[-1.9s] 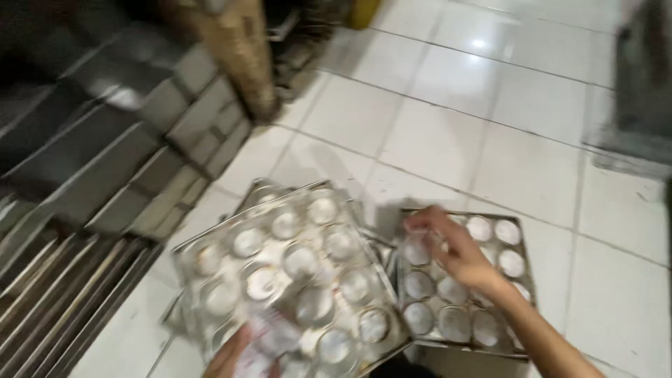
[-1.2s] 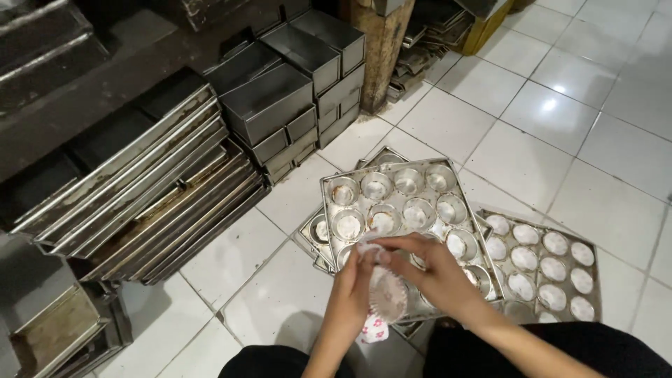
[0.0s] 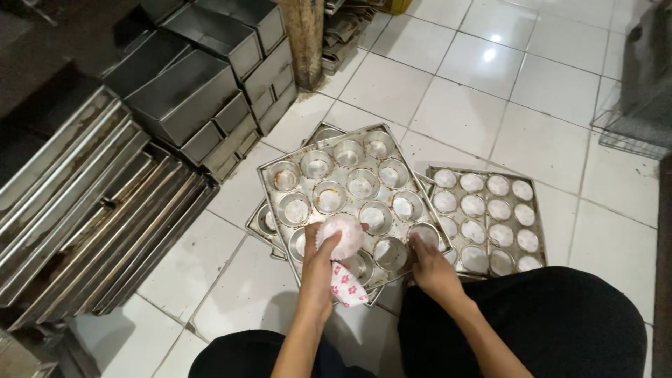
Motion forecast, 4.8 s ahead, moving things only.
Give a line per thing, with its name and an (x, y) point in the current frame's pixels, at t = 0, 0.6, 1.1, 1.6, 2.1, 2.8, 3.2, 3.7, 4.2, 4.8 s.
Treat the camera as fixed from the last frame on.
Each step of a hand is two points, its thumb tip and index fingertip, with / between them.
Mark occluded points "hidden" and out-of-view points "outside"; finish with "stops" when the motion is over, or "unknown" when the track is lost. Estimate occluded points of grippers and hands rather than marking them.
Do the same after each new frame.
stack of pink floral paper liners: (343, 257) (357, 284) (351, 280) (352, 292) (352, 290) (349, 270) (347, 271) (341, 263) stops
pink floral paper liner: hidden hidden hidden hidden hidden (376, 243) (388, 236) (397, 229) (393, 255) (395, 254)
left hand: (336, 239)/(330, 223) (350, 234)/(357, 218) (351, 237)/(367, 224) (364, 257)/(369, 224) (366, 254)/(373, 223) (361, 242)/(357, 218) (350, 233)/(348, 220) (331, 222)/(330, 221) (318, 219)/(325, 216) (319, 220)/(327, 217)
right hand: (417, 267)/(416, 236) (371, 258)/(370, 253) (365, 264)/(362, 248) (355, 283)/(358, 261) (364, 269)/(362, 264) (378, 255)/(379, 255) (376, 249)/(380, 249) (398, 239)/(401, 238) (393, 270)/(389, 268) (395, 270)/(388, 258)

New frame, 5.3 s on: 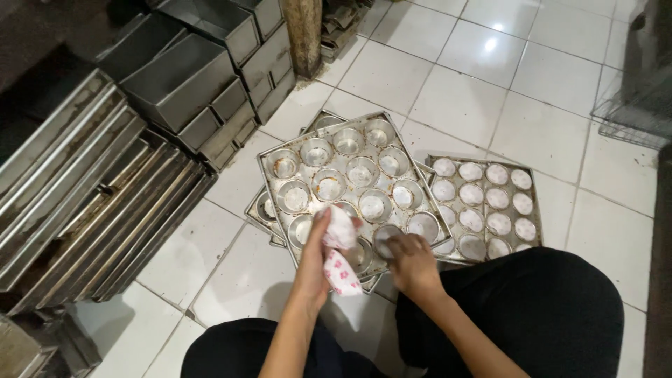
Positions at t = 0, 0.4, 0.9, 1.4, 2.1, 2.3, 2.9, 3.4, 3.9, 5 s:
stack of pink floral paper liners: (339, 252) (352, 287) (350, 286) (346, 259) (345, 267) (349, 266) (352, 275) (342, 263) (343, 269) (335, 260)
pink floral paper liner: hidden hidden hidden (363, 232) (381, 225) (378, 225) (374, 223) (434, 194) (405, 194) (401, 197)
pink floral paper liner: hidden hidden hidden hidden hidden hidden hidden (349, 222) (350, 230) (371, 207)
left hand: (326, 207)/(328, 208) (361, 242)/(361, 211) (365, 244)/(355, 220) (359, 236)/(354, 206) (349, 223)/(339, 219) (351, 227)/(358, 218) (358, 228)/(365, 233) (333, 227)/(330, 220) (334, 230)/(330, 223) (317, 216)/(333, 211)
right hand: (390, 263)/(386, 250) (355, 278)/(358, 256) (367, 270)/(360, 258) (384, 251)/(377, 241) (378, 233)/(397, 239) (373, 234)/(398, 237) (377, 245)/(389, 244) (421, 198)/(430, 196) (405, 211)/(396, 208) (378, 221)/(366, 208)

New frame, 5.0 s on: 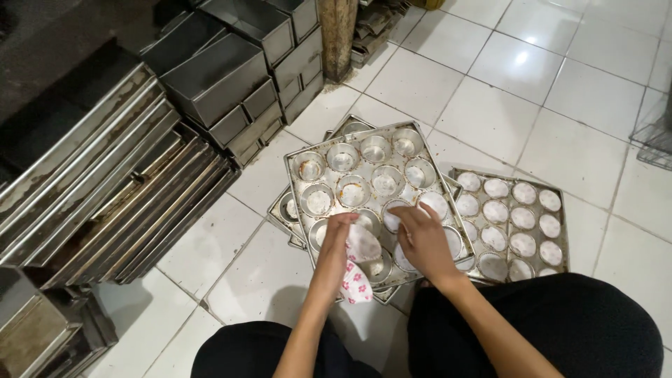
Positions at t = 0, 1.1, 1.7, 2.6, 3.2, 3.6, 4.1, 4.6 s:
stack of pink floral paper liners: (358, 265) (353, 292) (357, 262) (327, 252) (350, 281) (351, 300) (350, 299) (358, 285)
pink floral paper liner: hidden hidden (370, 231) (376, 262) hidden hidden hidden hidden
left hand: (344, 219)/(359, 216) (375, 251)/(380, 227) (361, 231)/(361, 207) (319, 210)/(312, 203) (360, 231)/(360, 219) (375, 247)/(375, 230) (375, 250)/(367, 232) (373, 243)/(374, 226)
right hand: (402, 229)/(390, 215) (366, 278)/(374, 266) (391, 259)/(388, 247) (377, 275)/(372, 271) (367, 270)/(365, 245) (363, 280)/(368, 264) (365, 279)/(371, 264) (379, 261)/(379, 251)

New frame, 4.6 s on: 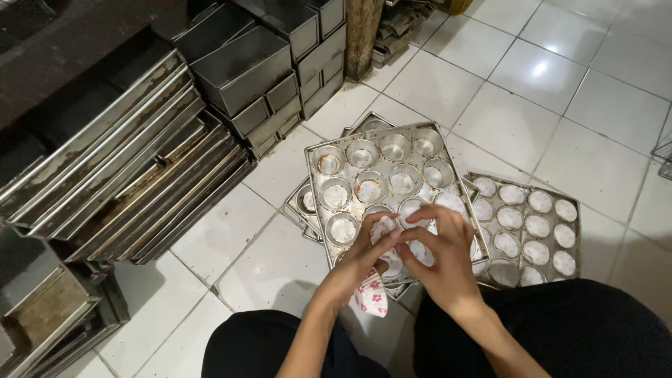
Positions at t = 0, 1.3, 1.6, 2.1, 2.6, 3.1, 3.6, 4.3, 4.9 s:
stack of pink floral paper liners: (376, 275) (380, 269) (380, 266) (381, 269) (380, 265) (382, 262) (383, 259) (380, 254) (351, 243)
pink floral paper liner: hidden hidden hidden hidden hidden (400, 235) (402, 231) (397, 234) (405, 214)
left hand: (395, 234)/(395, 219) (391, 231)/(378, 221) (390, 229)/(376, 217) (390, 228)/(377, 219) (386, 223)/(393, 222) (384, 223)/(393, 221) (384, 223)/(394, 220) (379, 216)/(376, 216) (338, 204)/(350, 209)
right hand: (399, 253)/(400, 243) (394, 253)/(412, 258) (396, 250)/(402, 253) (391, 247)/(409, 255) (393, 243)/(415, 255) (402, 241)/(410, 249) (408, 234)/(421, 248) (394, 246)/(402, 253) (395, 227)/(400, 230)

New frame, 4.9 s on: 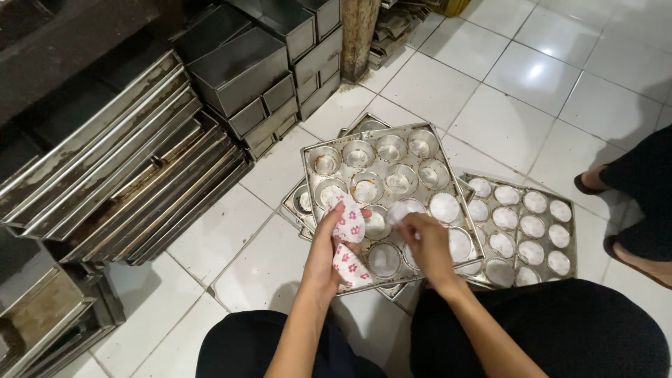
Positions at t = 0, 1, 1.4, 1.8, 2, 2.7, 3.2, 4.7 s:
stack of pink floral paper liners: (350, 244) (301, 247) (315, 251) (305, 246) (308, 245) (342, 250) (339, 250) (359, 242)
pink floral paper liner: (403, 214) (381, 227) stops
pink floral paper liner: hidden hidden hidden hidden hidden (353, 223) (395, 182) (372, 191)
left hand: (337, 205)/(349, 210) (278, 212)/(300, 211) (298, 213)/(311, 212) (285, 219)/(300, 205) (288, 218)/(299, 203) (333, 220)/(332, 202) (317, 216)/(330, 214) (345, 205)/(346, 207)
right hand: (394, 228)/(399, 231) (355, 250)/(344, 238) (337, 270)/(334, 251) (345, 250)/(337, 228) (334, 216)/(334, 194) (353, 237)/(352, 225) (386, 190)/(398, 197) (409, 207)/(399, 196)

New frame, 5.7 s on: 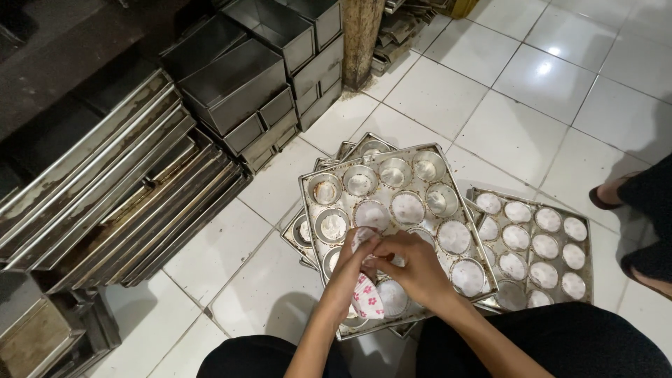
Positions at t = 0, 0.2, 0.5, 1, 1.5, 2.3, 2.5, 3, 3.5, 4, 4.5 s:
stack of pink floral paper liners: (365, 281) (366, 282) (363, 277) (368, 275) (373, 277) (368, 268) (369, 268) (367, 269) (368, 270) (368, 270) (373, 282)
pink floral paper liner: hidden hidden hidden (375, 248) (383, 255) (438, 198) (438, 198) (441, 197) stops
left hand: (374, 240)/(379, 230) (374, 238)/(374, 229) (366, 236)/(356, 230) (364, 232)/(361, 232) (373, 233)/(375, 234) (358, 228)/(351, 231) (359, 228)/(359, 227) (355, 229)/(367, 230) (355, 230)/(347, 232) (354, 230)/(370, 226) (375, 236)/(380, 225)
right hand: (370, 266)/(370, 262) (369, 266)/(373, 266) (374, 263)/(369, 259) (376, 259)/(389, 265) (377, 242)/(392, 260) (439, 226)/(429, 206) (439, 228)/(432, 206) (444, 220)/(430, 193) (416, 237)/(403, 214) (455, 225)/(436, 198) (381, 262)/(386, 263)

